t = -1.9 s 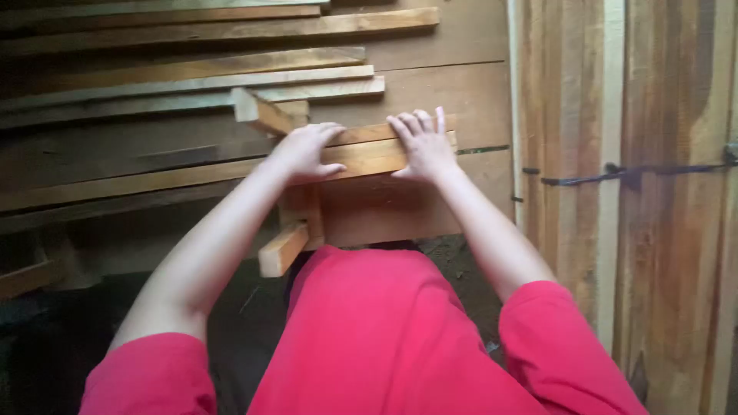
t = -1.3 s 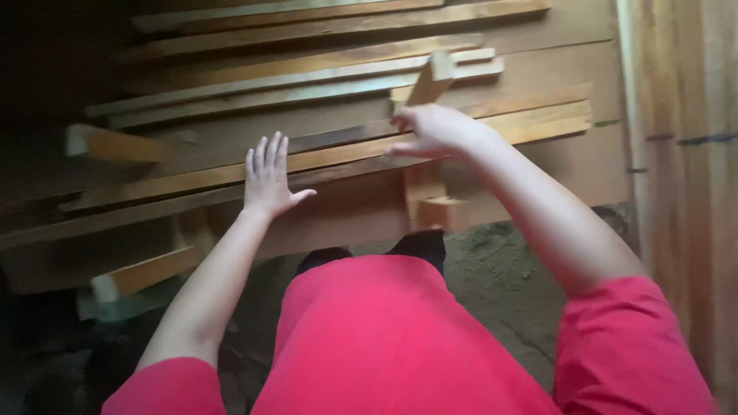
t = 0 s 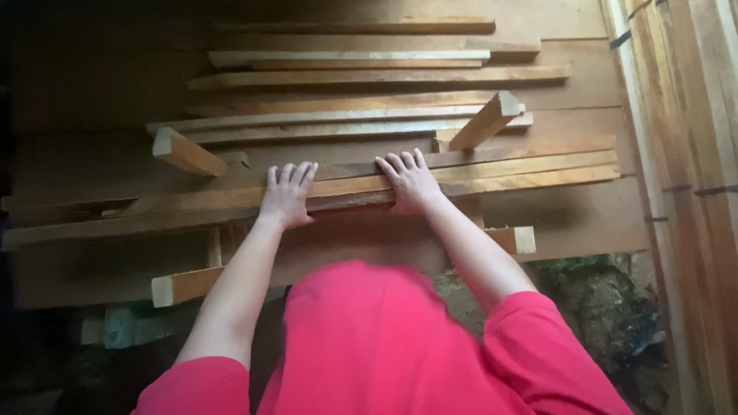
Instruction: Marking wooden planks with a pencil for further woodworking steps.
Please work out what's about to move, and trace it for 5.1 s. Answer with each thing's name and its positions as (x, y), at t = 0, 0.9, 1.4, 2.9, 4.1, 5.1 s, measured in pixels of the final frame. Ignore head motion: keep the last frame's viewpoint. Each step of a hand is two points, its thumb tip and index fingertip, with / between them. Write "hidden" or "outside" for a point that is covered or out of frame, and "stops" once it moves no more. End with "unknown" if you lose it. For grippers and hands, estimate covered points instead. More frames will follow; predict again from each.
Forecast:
bundle of long wooden slats: (337, 190) (338, 191) (337, 193) (333, 194) (328, 193) (317, 195)
left hand: (308, 223)/(314, 165) (309, 219)/(318, 180) (305, 225)/(316, 182) (316, 227)/(311, 172) (337, 169)/(344, 204) (314, 171)/(322, 204)
right hand: (388, 214)/(381, 158) (373, 212)/(370, 158) (370, 215)/(366, 158) (371, 213)/(365, 162) (334, 177)/(371, 174) (331, 178)/(360, 174)

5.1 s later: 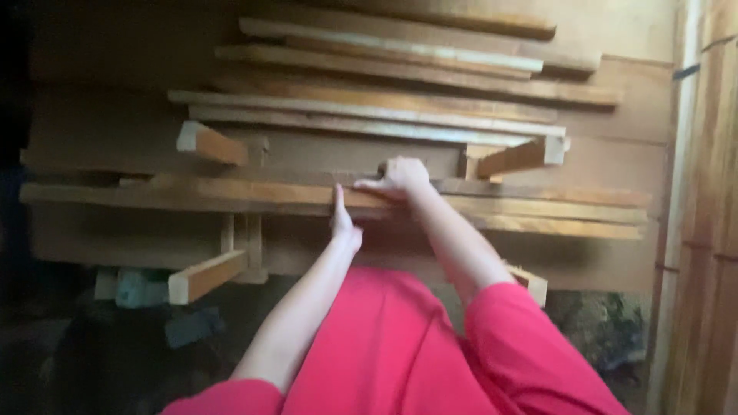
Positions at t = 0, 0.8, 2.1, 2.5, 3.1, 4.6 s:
bundle of long wooden slats: (340, 197) (347, 197) (350, 200) (351, 213) (348, 228) (343, 229)
left hand: (342, 176)/(342, 202) (340, 178)/(336, 205) (354, 187)/(336, 163) (351, 213)/(326, 188) (344, 226)/(325, 210) (335, 254)/(342, 199)
right hand: (359, 186)/(386, 183) (375, 232)/(381, 169) (368, 197)/(391, 190) (366, 212)/(393, 202) (369, 225)/(401, 219) (370, 224)/(396, 220)

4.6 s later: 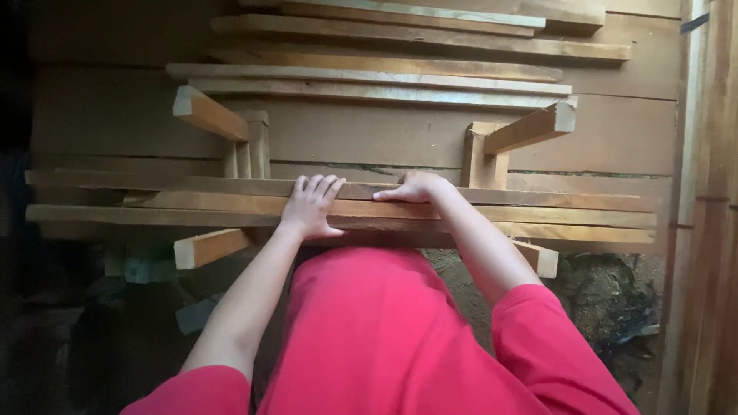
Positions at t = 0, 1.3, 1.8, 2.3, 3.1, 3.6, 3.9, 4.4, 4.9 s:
bundle of long wooden slats: (346, 209) (360, 213) (366, 206) (331, 204) (356, 203) stops
strand of dark plastic twine: hidden hidden hidden hidden hidden (85, 208) (60, 188) (185, 135) (251, 157)
left hand: (339, 234)/(343, 177) (251, 192)/(247, 182) (209, 184)/(213, 170) (94, 199)/(82, 198) (99, 192)/(80, 191) (86, 203)/(85, 204) (69, 173)/(72, 172) (209, 176)/(208, 172) (239, 195)/(214, 174)
right hand: (374, 201)/(400, 198) (241, 182)/(264, 177) (229, 189)/(264, 176) (129, 183)/(159, 175) (165, 182)/(202, 174) (175, 183)/(208, 174) (134, 164)/(179, 168) (195, 137)/(202, 132) (251, 161)/(258, 161)

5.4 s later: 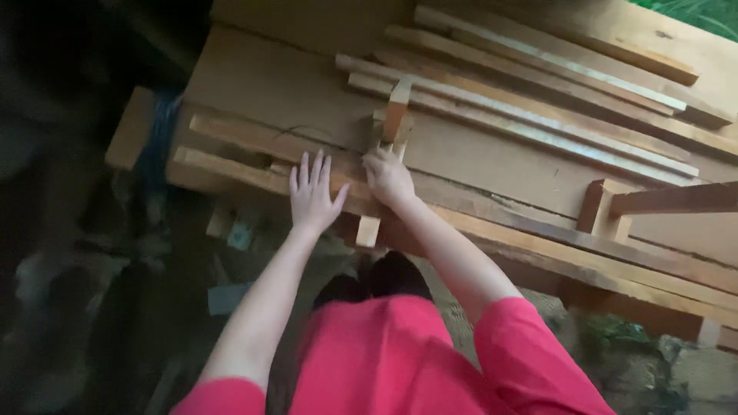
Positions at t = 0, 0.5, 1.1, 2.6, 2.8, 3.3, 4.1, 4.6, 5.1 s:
strand of dark plastic twine: (367, 159) (351, 141) (379, 197) (370, 194) (358, 192) (330, 187) (344, 184) (341, 199) (344, 199)
left hand: (349, 186)/(329, 159) (304, 205)/(308, 206) (303, 191)/(320, 190) (314, 206)/(328, 224) (310, 201)/(329, 221) (305, 193)/(326, 210) (325, 172)/(339, 174) (331, 183)/(336, 183) (317, 166)/(328, 158)
right hand: (366, 166)/(365, 164) (340, 139)/(353, 143) (324, 143)/(354, 159) (358, 145)/(359, 151) (347, 163)/(345, 164) (334, 154)/(334, 156) (349, 150)/(353, 120) (317, 176)/(317, 174) (317, 163)/(315, 161)

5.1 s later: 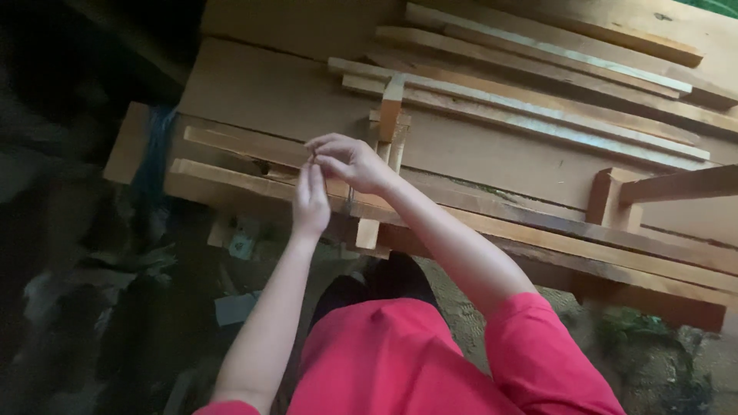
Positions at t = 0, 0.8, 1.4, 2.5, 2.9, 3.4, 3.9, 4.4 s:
strand of dark plastic twine: (348, 198) (343, 204) (366, 205) (367, 201) (364, 196) (363, 198) (362, 199) (356, 199)
left hand: (318, 166)/(329, 159) (325, 193)/(338, 194) (333, 269)/(330, 276) (321, 219)/(330, 214) (317, 213)/(330, 214) (308, 205)/(325, 194) (310, 208)/(322, 196) (326, 217)/(336, 220)
right hand: (318, 162)/(315, 161) (319, 175)/(320, 182) (340, 132)/(343, 129) (315, 148)/(344, 166) (320, 145)/(340, 163) (309, 147)/(341, 164) (339, 161)/(346, 166) (367, 184)/(354, 176)

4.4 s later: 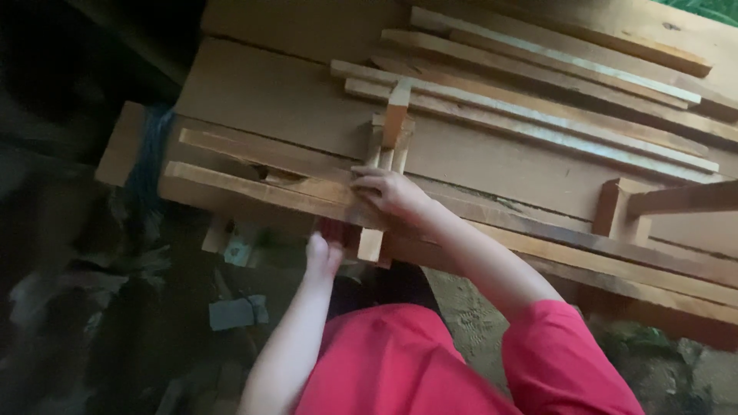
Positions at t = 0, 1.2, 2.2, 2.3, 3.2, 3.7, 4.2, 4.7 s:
strand of dark plastic twine: (353, 207) (351, 201) (366, 206) (365, 204) (367, 212) (359, 208) (365, 210) (364, 212)
left hand: (322, 224)/(332, 227) (346, 225)/(342, 234) (352, 229)/(339, 239) (354, 227)/(344, 239) (343, 242)/(340, 245) (352, 224)/(351, 250) (358, 217)/(364, 245) (360, 218)/(361, 250)
right hand: (365, 194)/(352, 185) (369, 182)/(361, 171) (362, 182)/(362, 177) (362, 180)/(360, 171) (359, 177)/(360, 176) (353, 176)/(358, 177) (355, 179)/(355, 175) (358, 185)/(353, 170)

